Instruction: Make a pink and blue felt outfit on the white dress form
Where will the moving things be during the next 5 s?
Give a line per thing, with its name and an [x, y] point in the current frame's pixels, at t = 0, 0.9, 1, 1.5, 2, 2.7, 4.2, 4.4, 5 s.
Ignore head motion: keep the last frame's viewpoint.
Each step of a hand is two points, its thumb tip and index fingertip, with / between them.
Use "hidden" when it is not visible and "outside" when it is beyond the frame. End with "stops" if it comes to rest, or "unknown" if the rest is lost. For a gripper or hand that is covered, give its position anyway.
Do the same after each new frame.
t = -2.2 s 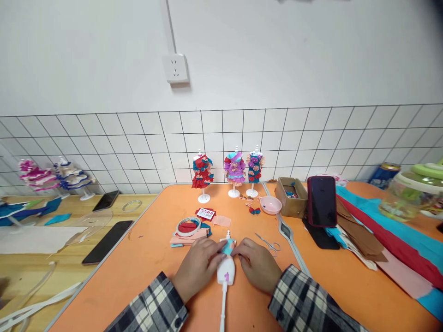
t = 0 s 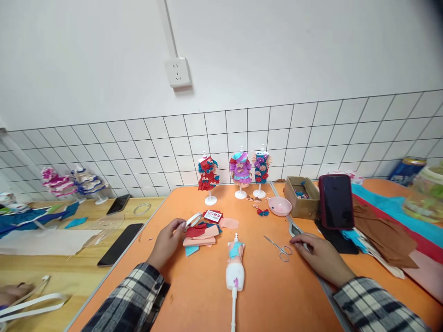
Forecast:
white tape roll: [193, 221] [213, 212] [222, 216] [228, 223] [246, 221] [226, 245] [210, 208] [216, 213] [212, 216]
white tape strip: hidden hidden hidden hidden hidden hidden [252, 208] [258, 208] [276, 208]
left hand: [185, 224]/[188, 227] [224, 236]/[229, 231] [233, 245]/[239, 228] [240, 257]/[250, 236] [236, 248]/[249, 242] [219, 228]/[218, 222] [208, 226]/[210, 238] [217, 233]/[217, 244] [222, 236]/[216, 246]
right hand: [297, 244]/[291, 244] [239, 228]/[239, 196] [247, 225]/[248, 194] [245, 235]/[242, 202] [265, 208]/[254, 194] [241, 241]/[241, 241] [305, 189]/[299, 190] [273, 213]/[276, 176] [233, 238]/[232, 240]

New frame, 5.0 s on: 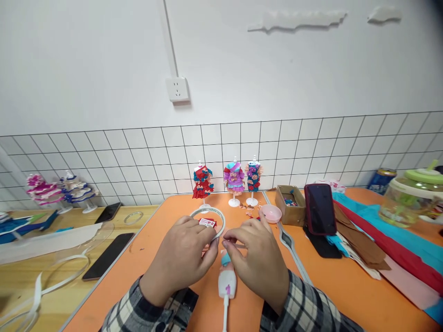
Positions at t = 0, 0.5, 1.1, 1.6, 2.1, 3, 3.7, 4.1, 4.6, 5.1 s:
white tape roll: [207, 222] [183, 211] hidden hidden hidden [184, 244] stops
white tape strip: [263, 213] [280, 212] [285, 243] [230, 242] [232, 237] [236, 242] [240, 239] [230, 241] [228, 232] [232, 244]
left hand: [215, 241]/[210, 251] [184, 222]/[188, 224] [205, 239]/[209, 238] [228, 229]/[229, 236] [229, 227]/[232, 234] [230, 218]/[230, 225] [219, 221]/[221, 203] [230, 228]/[232, 234] [229, 229]/[230, 234] [229, 221]/[228, 227]
right hand: [226, 243]/[225, 244] [293, 229]/[281, 229] [280, 228]/[271, 222] [236, 232]/[230, 205] [236, 227]/[233, 225] [252, 229]/[244, 206] [241, 224]/[237, 226] [231, 230]/[229, 231] [239, 233]/[231, 236] [235, 231]/[240, 215]

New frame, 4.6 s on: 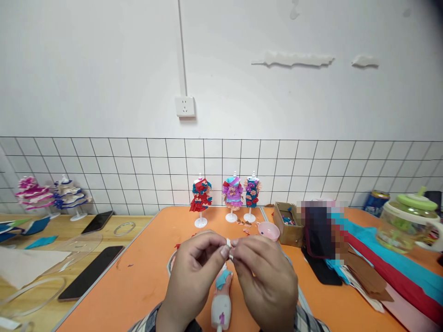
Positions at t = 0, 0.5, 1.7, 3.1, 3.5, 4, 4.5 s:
white tape strip: [229, 251] [232, 264] [203, 210] [202, 244] [201, 247] [205, 249] [210, 248]
left hand: [230, 248]/[230, 253] [230, 239]/[228, 245] [215, 260]/[188, 220] [217, 288]/[199, 248] [220, 290]/[202, 250] [223, 290]/[202, 249] [222, 294]/[204, 246]
right hand: [240, 252]/[232, 255] [236, 251]/[241, 234] [241, 267]/[242, 269] [242, 289]/[245, 247] [240, 301]/[239, 255] [236, 296]/[237, 253] [240, 303]/[238, 253]

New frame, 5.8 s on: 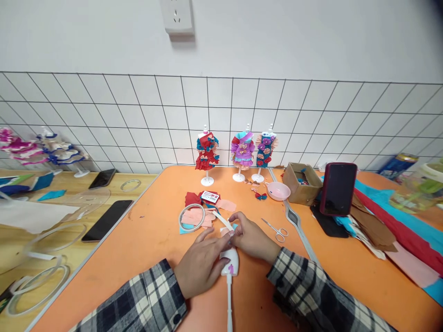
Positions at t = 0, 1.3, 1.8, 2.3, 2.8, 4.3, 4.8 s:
white dress form with pink felt bodice: [230, 255] [228, 252] [228, 252] [227, 247] [220, 235] hidden [264, 273]
white tape strip: [222, 219] [215, 209] [216, 209] [206, 207] [191, 202] [253, 212] [273, 185]
light blue felt strip: [234, 229] [232, 231] [231, 231] [230, 230] [222, 218] hidden hidden
left hand: [223, 259]/[233, 233] [223, 234]/[209, 208] [222, 235]/[207, 209] unknown
right hand: [236, 241]/[230, 225] [228, 241]/[235, 231] [229, 240]/[237, 227] [231, 239]/[238, 223] [236, 220]/[243, 205] [247, 216]/[241, 220] [275, 189]/[258, 189]

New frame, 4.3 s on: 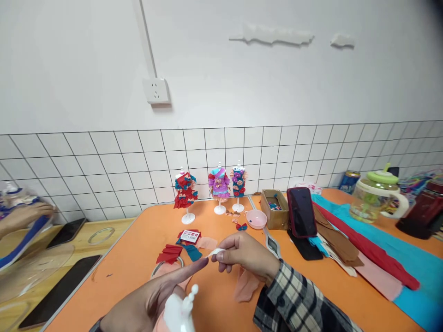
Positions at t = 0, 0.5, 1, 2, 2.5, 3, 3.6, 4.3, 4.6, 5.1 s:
white dress form with pink felt bodice: hidden [248, 325] [250, 329] outside [211, 252] [209, 255] [212, 249] [212, 244] [211, 264] [216, 263]
white tape strip: [217, 252] [230, 223] [242, 218] [285, 270] [293, 276] [315, 292] stops
light blue felt strip: hidden hidden hidden outside [221, 236] [218, 244] [219, 245] [219, 243] [217, 246] [218, 248]
pink felt piece: [246, 285] [246, 285] [243, 273] [205, 262] hidden hidden hidden hidden hidden hidden
right hand: [214, 257]/[212, 262] [236, 225]/[225, 227] [250, 224]/[241, 232] [289, 266]/[286, 255] [249, 253]/[243, 254] [218, 257]/[214, 260] [221, 254]/[213, 255] [229, 247]/[221, 247] [233, 248]/[219, 256] [225, 260]/[223, 258]

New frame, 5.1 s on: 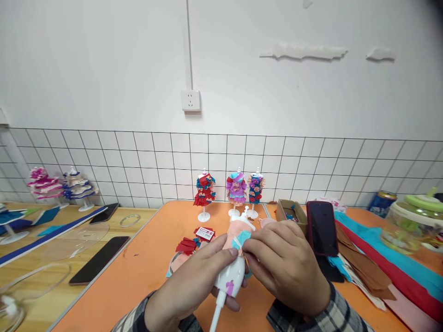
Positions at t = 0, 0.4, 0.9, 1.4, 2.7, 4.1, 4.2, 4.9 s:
white dress form with pink felt bodice: [235, 256] [233, 243] [235, 238] [235, 239] [233, 244] stops
light blue felt strip: [242, 241] [242, 239] [247, 237] [251, 232] [246, 233] [242, 246] [242, 245] [241, 261]
left hand: [239, 248]/[245, 242] [239, 246]/[240, 229] [235, 245]/[241, 226] [239, 243]/[237, 225] [233, 243]/[233, 224] [238, 246]/[245, 242] stops

